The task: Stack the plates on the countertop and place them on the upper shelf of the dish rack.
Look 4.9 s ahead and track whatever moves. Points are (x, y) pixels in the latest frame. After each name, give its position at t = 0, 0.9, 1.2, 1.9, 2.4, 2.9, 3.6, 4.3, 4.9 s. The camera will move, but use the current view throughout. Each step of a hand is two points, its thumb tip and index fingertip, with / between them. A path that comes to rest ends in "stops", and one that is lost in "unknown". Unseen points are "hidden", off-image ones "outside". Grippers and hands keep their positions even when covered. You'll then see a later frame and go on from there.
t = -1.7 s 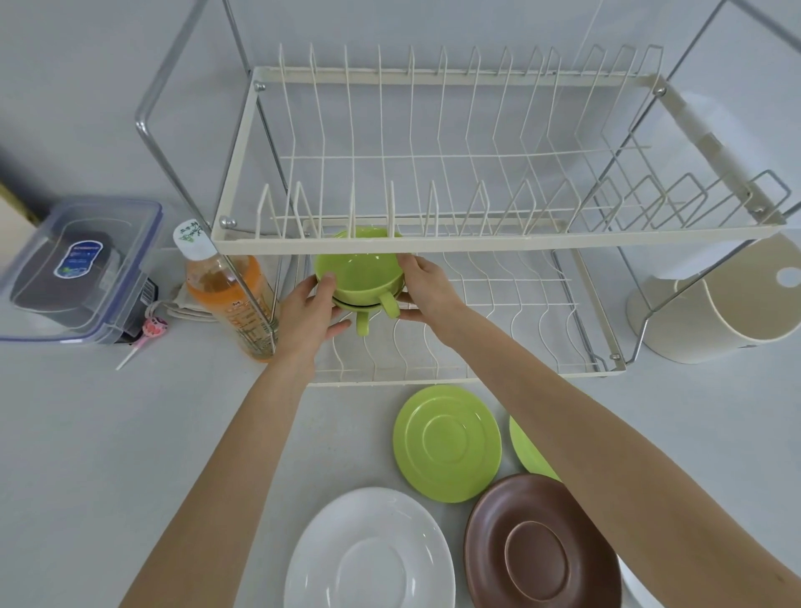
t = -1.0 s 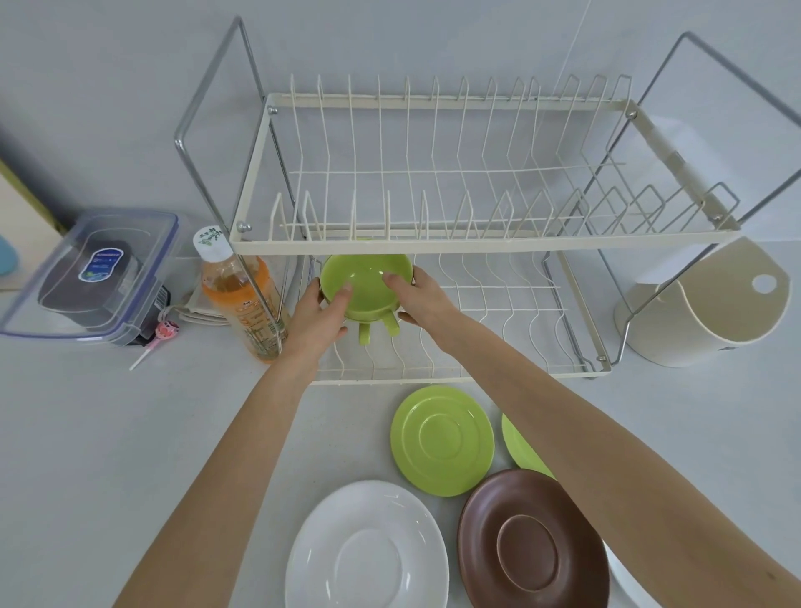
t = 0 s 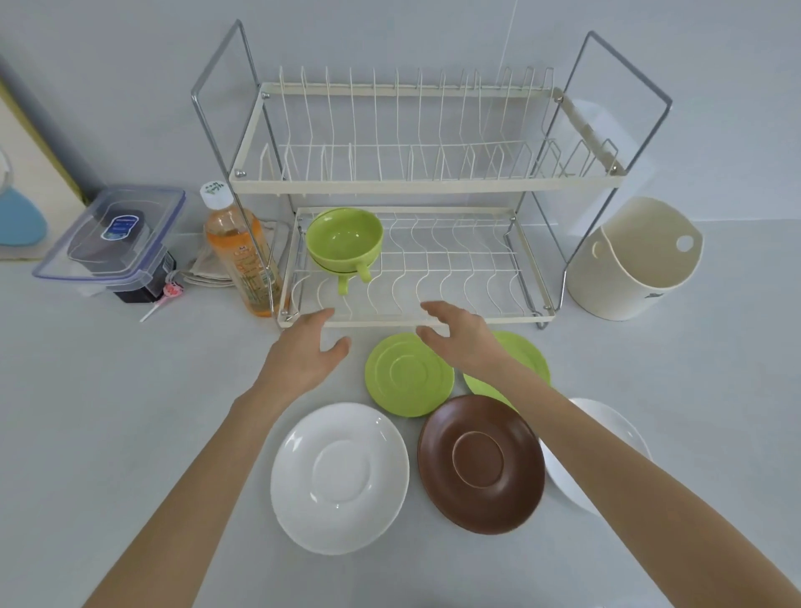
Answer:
large white plate: (339, 475) (342, 473) (355, 480) (377, 489) (399, 488) (398, 485) hidden hidden hidden
brown plate: (481, 461) (479, 460) (484, 458) (446, 468) (404, 480) (400, 480) (470, 466) stops
small white plate: (597, 450) (597, 450) (597, 450) (597, 450) (597, 450) (597, 450) (597, 450) (595, 455) (604, 470)
left hand: (347, 334)/(330, 302) (328, 412)/(326, 403) (330, 425)/(323, 419) (351, 453)/(351, 456) (355, 440)/(359, 452) (351, 449)/(356, 451) (417, 450)/(420, 448) stops
right hand: (418, 326)/(420, 300) (459, 403)/(449, 389) (474, 397)/(463, 387) (475, 420)/(467, 410) (434, 417)/(430, 409) (450, 433)/(441, 431) (539, 419)/(524, 404) (590, 406)/(573, 392) (611, 413)/(594, 407)

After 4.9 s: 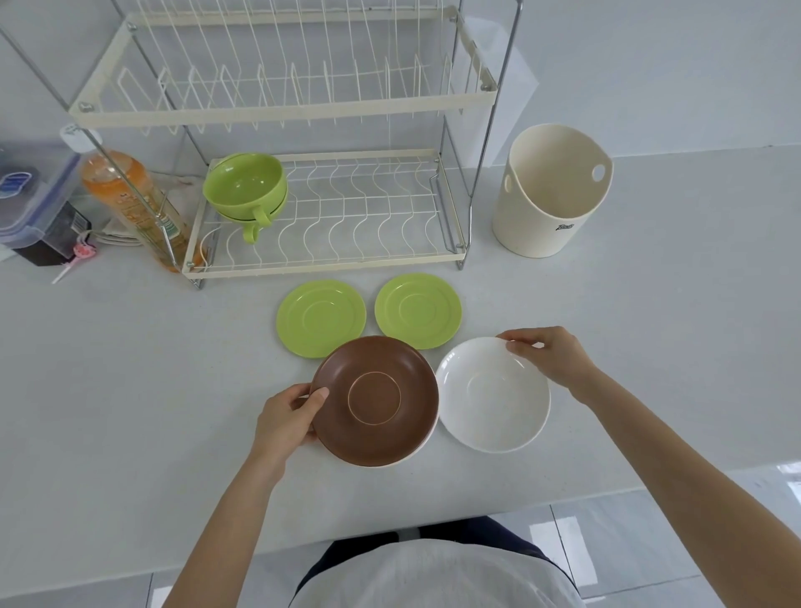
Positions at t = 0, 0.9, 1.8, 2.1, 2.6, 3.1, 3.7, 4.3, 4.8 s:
small white plate: (493, 394) (393, 391) (376, 398) (375, 398) (373, 409) (377, 402) stops
green saucer: (418, 310) (418, 310) (418, 312) (420, 309) (401, 354) (381, 390) (376, 399) stops
green saucer: (320, 317) (320, 317) (320, 317) (320, 317) (320, 317) (320, 317) (320, 317) (323, 315) (361, 302)
right hand: (509, 343)/(494, 338) (433, 347)/(425, 337) (452, 319)/(458, 320) (452, 317)/(445, 323) (443, 344)/(441, 356) (419, 369)/(411, 345) (391, 313)/(388, 314) (360, 313)/(359, 312) (403, 300)/(405, 295)

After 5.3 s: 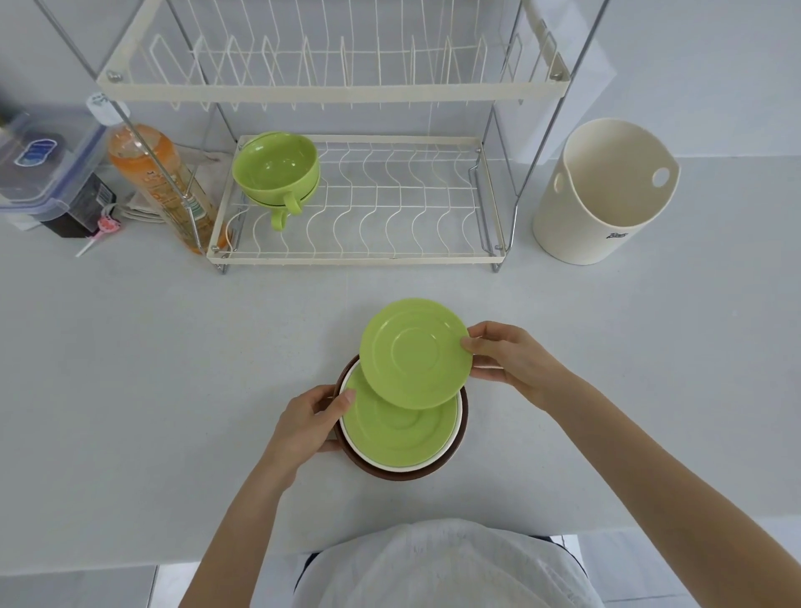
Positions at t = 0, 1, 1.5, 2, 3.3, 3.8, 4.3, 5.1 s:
brown plate: (402, 412) (401, 409) (401, 409) (401, 409) (434, 180) outside outside (393, 19)
small white plate: (400, 411) (400, 409) (400, 408) (400, 407) (436, 173) outside outside (394, 17)
green saucer: (416, 352) (402, 399) (404, 405) (401, 405) (438, 161) outside outside (394, 13)
left hand: (351, 386)/(354, 386) (351, 380)/(356, 384) (357, 396)/(357, 387) (354, 401)/(356, 387) (340, 149)/(360, 147) outside outside (340, 9)/outside
right hand: (460, 342)/(462, 340) (438, 394)/(435, 352) (446, 393)/(453, 364) (441, 394)/(441, 380) (517, 130)/(502, 148) outside outside (450, 8)/outside

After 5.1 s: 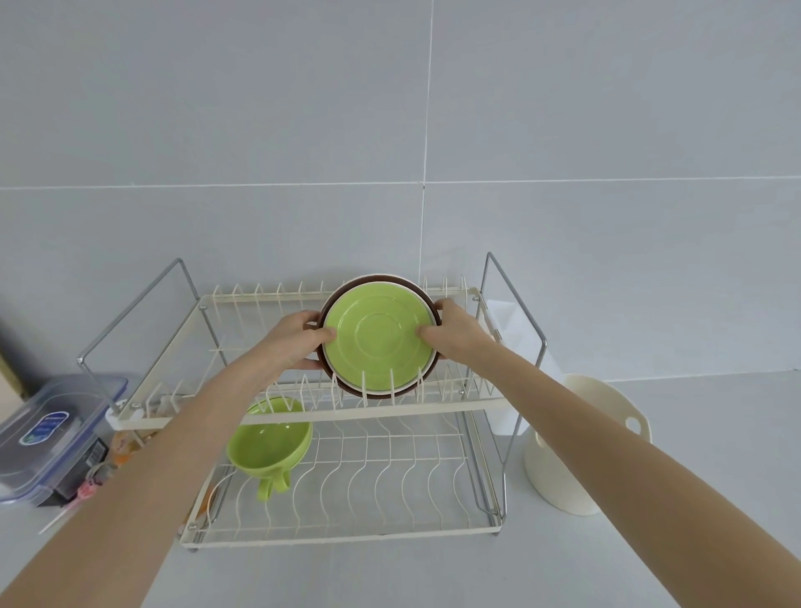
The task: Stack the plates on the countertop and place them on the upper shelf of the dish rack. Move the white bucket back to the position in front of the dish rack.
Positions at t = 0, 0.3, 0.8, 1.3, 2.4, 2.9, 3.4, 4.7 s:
white plastic bucket: (586, 445) (586, 445) (586, 445) (586, 445) (597, 442) (607, 454) (623, 566) (445, 595)
left hand: (336, 331)/(332, 316) (336, 321)/(324, 302) (392, 305)/(374, 248) (578, 328)/(556, 262) (582, 465)/(536, 410) (597, 471)/(544, 423) (590, 591)/(554, 520) outside/(377, 550)
right hand: (422, 329)/(429, 314) (417, 326)/(435, 295) (464, 317)/(471, 255) (634, 353)/(640, 282) (634, 442)/(641, 400) (665, 459)/(639, 413) (697, 580)/(661, 511) (517, 595)/(507, 527)

